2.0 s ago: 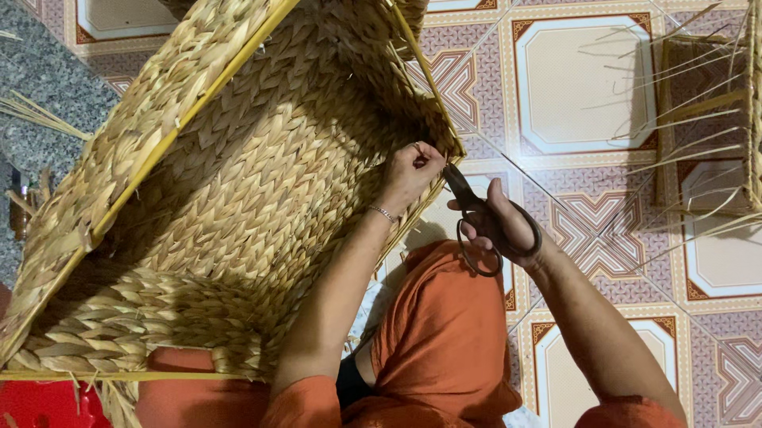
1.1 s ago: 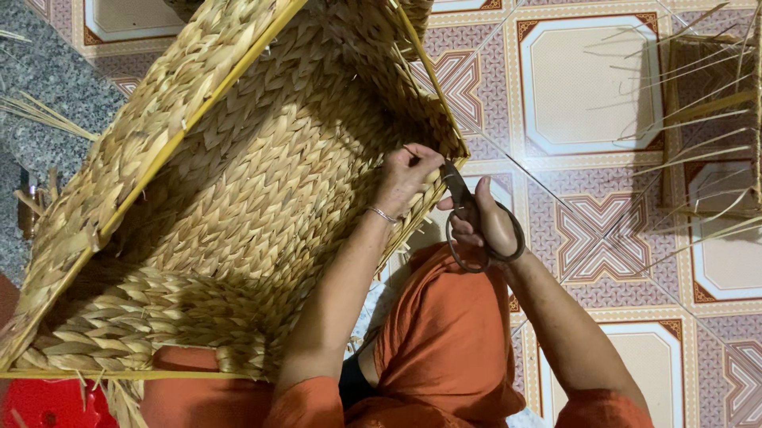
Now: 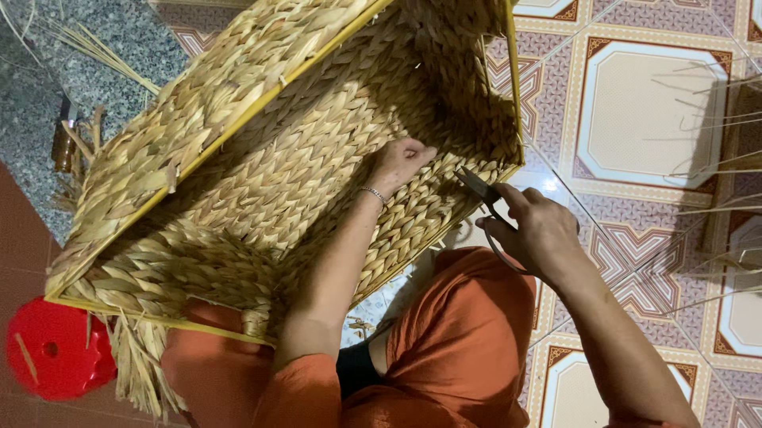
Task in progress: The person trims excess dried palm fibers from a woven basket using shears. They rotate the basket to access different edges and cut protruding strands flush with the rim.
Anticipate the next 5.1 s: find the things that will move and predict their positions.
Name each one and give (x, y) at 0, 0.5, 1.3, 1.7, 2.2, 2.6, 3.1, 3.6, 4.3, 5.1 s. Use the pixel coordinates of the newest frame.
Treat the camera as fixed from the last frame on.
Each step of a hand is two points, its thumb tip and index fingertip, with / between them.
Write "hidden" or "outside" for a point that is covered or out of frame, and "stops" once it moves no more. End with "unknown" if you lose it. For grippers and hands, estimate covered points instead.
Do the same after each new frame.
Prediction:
black metal shears: (494, 204) (474, 179) (475, 181) (466, 179) (446, 155) (445, 155) (442, 153) (464, 199) (484, 192) (481, 173)
left hand: (433, 153)/(424, 150) (427, 154)/(424, 159) (401, 142)/(400, 140) (412, 149)/(412, 151) (412, 139)/(409, 142) (414, 137)/(410, 141) (415, 138)/(411, 140) (382, 129)/(383, 122) (436, 146)/(437, 145) (439, 141)/(437, 140)
right hand: (482, 226)/(496, 183) (463, 200)/(465, 162) (465, 205)/(481, 172) (454, 201)/(466, 155) (450, 180)/(459, 161) (450, 177)/(458, 155) (453, 177)/(459, 171) (457, 212)/(468, 182) (504, 159)/(479, 194) (489, 132)/(474, 172)

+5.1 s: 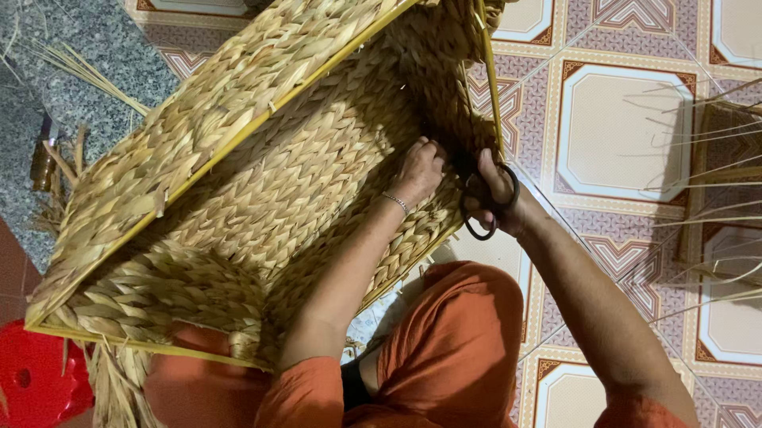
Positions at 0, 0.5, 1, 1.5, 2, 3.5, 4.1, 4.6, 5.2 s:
black metal shears: (480, 188) (523, 232) (616, 275) (564, 277) (511, 264) (487, 248) (486, 243) (490, 237) (488, 232)
bunch of short fiber clippings: hidden (432, 162) (513, 232) (522, 236) stops
left hand: (438, 156)/(436, 155) (418, 159)/(421, 158) (496, 212)/(501, 196) (377, 202)/(383, 202) (387, 215)/(387, 215) (410, 205)/(409, 205) (414, 207)/(406, 205) (443, 200)/(441, 200) (447, 210)/(446, 208)
right hand: (487, 149)/(473, 187) (547, 220)/(504, 221) (649, 299)/(601, 239) (595, 313)/(550, 247) (515, 263)/(496, 243) (502, 239)/(483, 232) (493, 235)/(477, 239) (503, 229)/(488, 225) (504, 225)/(487, 217)

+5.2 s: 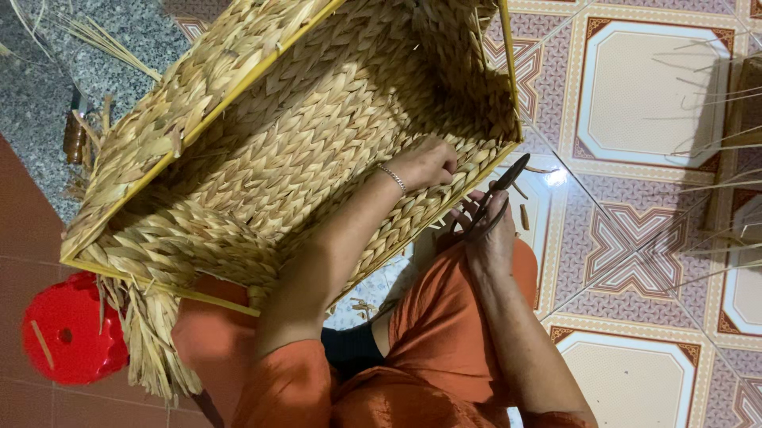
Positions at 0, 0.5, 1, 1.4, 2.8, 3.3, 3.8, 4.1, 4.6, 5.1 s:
black metal shears: (488, 200) (491, 198) (491, 204) (484, 203) (454, 222) (456, 214) (449, 214) (423, 207) (414, 213) (429, 197)
left hand: (449, 179)/(447, 177) (448, 173)/(447, 176) (440, 189)/(438, 188) (435, 195)/(429, 197) (343, 221)/(344, 224) (353, 234)/(353, 235) (366, 208)/(370, 211) (360, 208)/(365, 203) (360, 208)/(362, 201) (264, 206)/(265, 184)
right hand: (504, 191)/(488, 185) (508, 190)/(491, 183) (502, 193)/(487, 189) (499, 194)/(482, 188) (439, 237)/(450, 198) (443, 228)/(452, 194) (444, 248)/(436, 189) (427, 235)/(411, 191) (417, 235)/(415, 203) (430, 222)/(418, 172)

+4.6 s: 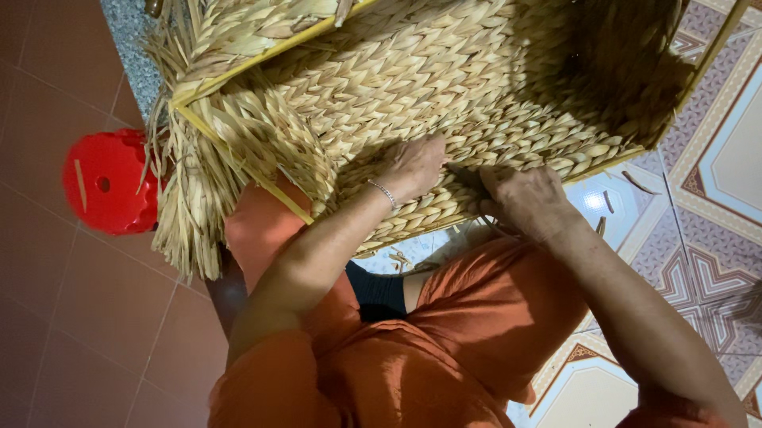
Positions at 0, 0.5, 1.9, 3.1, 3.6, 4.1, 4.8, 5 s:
woven rectangular basket: (423, 83) (423, 83) (403, 88) (398, 94) (399, 94) (398, 95) (444, 83) (442, 74)
black metal shears: (486, 185) (517, 172) (405, 173) (384, 166) (427, 173) (406, 163) (406, 190) (385, 205)
left hand: (430, 163)/(434, 157) (367, 117)/(381, 92) (212, 129)/(237, 94) (261, 172)/(278, 113) (248, 168)/(277, 119) (236, 165)/(271, 117) (173, 93)/(232, 52) (165, 90)/(228, 47)
right hand: (483, 208)/(490, 176) (508, 198)/(515, 142) (400, 192)/(398, 157) (394, 178)/(397, 170) (424, 187)/(427, 161) (407, 177)/(413, 154) (386, 208)/(396, 164) (376, 223)/(378, 179)

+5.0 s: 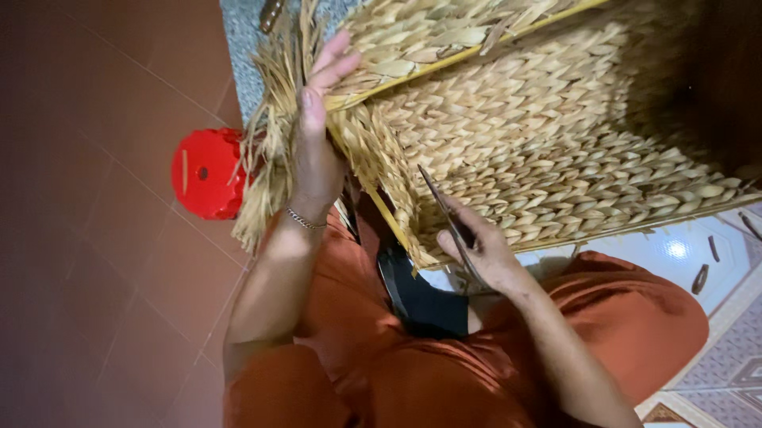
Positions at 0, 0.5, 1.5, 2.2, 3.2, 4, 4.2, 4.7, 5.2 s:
woven rectangular basket: (542, 107) (563, 109) (573, 116) (573, 113) (572, 115) (564, 108) stops
black metal shears: (452, 224) (423, 215) (415, 163) (421, 161) (420, 165) stops
left hand: (310, 94)/(358, 65) (329, 92)/(378, 65) (360, 102)/(367, 52) (355, 105)/(357, 55) (356, 119)/(358, 87) (377, 140)/(365, 103) stops
right hand: (442, 239)/(449, 199) (409, 224)/(420, 182) (399, 171)/(417, 136) (413, 165)/(414, 150) (403, 174)/(419, 143) (403, 176)/(422, 139) (405, 173)/(419, 139) (401, 174)/(418, 138) (405, 174)/(411, 148)

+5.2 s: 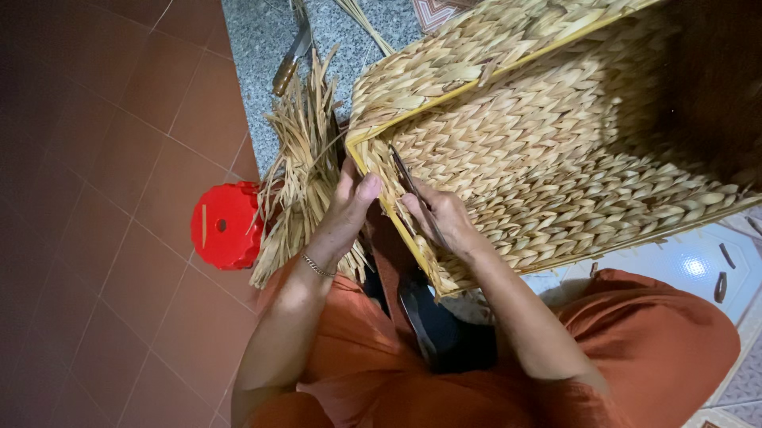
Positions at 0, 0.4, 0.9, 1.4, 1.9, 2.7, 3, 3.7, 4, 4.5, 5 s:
black metal shears: (414, 193) (417, 192) (415, 192) (415, 191) (419, 193) (424, 201) (419, 196) (411, 197) (432, 198) (427, 213) (415, 210)
left hand: (374, 176)/(363, 144) (376, 179)/(367, 143) (374, 179)/(366, 147) (375, 180)/(365, 144) (376, 182)/(366, 146) (418, 148)/(414, 146) (407, 133)/(406, 128) (409, 137)/(410, 122) (409, 141)/(412, 123) (396, 155)/(400, 141) (400, 154)/(403, 143)
right hand: (404, 202)/(409, 177) (404, 201)/(413, 167) (405, 197)/(410, 179) (404, 197)/(411, 171) (408, 193)/(408, 185) (405, 199)/(409, 176) (401, 198)/(413, 168) (396, 191)/(404, 176) (417, 195)/(425, 179) (416, 220)/(417, 200) (398, 211)/(405, 207)

